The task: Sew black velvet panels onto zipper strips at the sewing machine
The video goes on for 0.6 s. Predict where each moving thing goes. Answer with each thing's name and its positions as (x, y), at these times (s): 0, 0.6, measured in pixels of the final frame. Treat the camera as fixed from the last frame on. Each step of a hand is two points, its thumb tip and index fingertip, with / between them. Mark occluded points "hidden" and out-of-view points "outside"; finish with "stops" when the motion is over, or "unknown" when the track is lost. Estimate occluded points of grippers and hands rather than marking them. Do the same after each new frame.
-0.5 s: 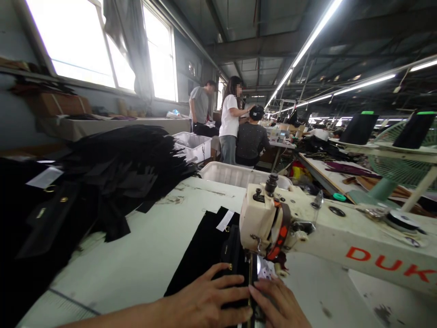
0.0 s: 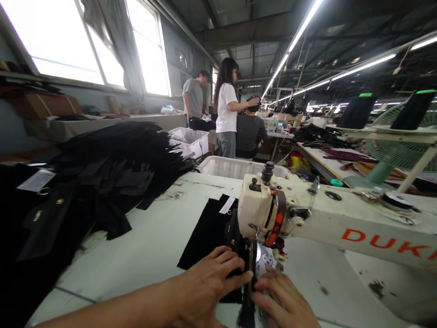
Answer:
right hand: (271, 296)/(254, 299) (274, 294)/(248, 274)

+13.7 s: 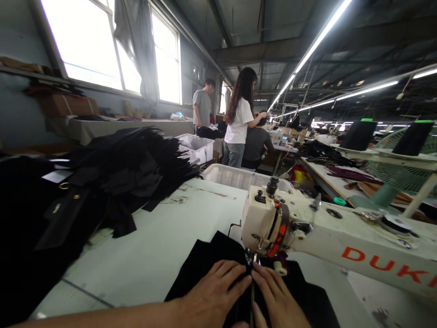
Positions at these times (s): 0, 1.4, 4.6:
left hand: outside/(254, 282) (236, 307)/(252, 281) unknown
right hand: (261, 300)/(252, 274) (259, 304)/(249, 285) unknown

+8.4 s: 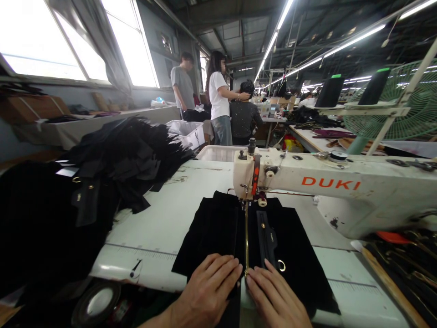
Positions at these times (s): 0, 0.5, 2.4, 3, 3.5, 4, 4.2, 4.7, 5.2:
black velvet panel assembly with gold zipper: (247, 248) (246, 248) hidden hidden (237, 211) (235, 204) stops
right hand: (258, 297)/(245, 281) (254, 289)/(249, 267) unknown

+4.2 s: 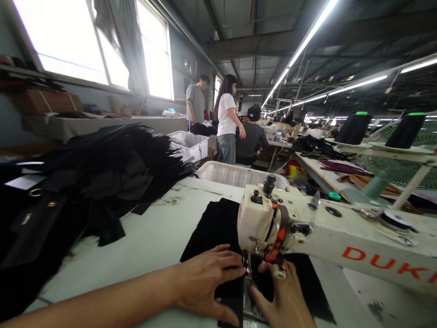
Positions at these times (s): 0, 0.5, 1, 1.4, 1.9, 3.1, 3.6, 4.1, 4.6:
black velvet panel assembly with gold zipper: (236, 251) (235, 246) (235, 250) (235, 247) (234, 248) (234, 246) (233, 245) stops
left hand: outside/(254, 273) outside/(250, 272) (235, 318)/(249, 278) (232, 304)/(250, 278) (239, 284)/(249, 276) (240, 276)/(248, 277) (244, 296)/(246, 274) (240, 262)/(242, 268) (237, 277)/(243, 285)

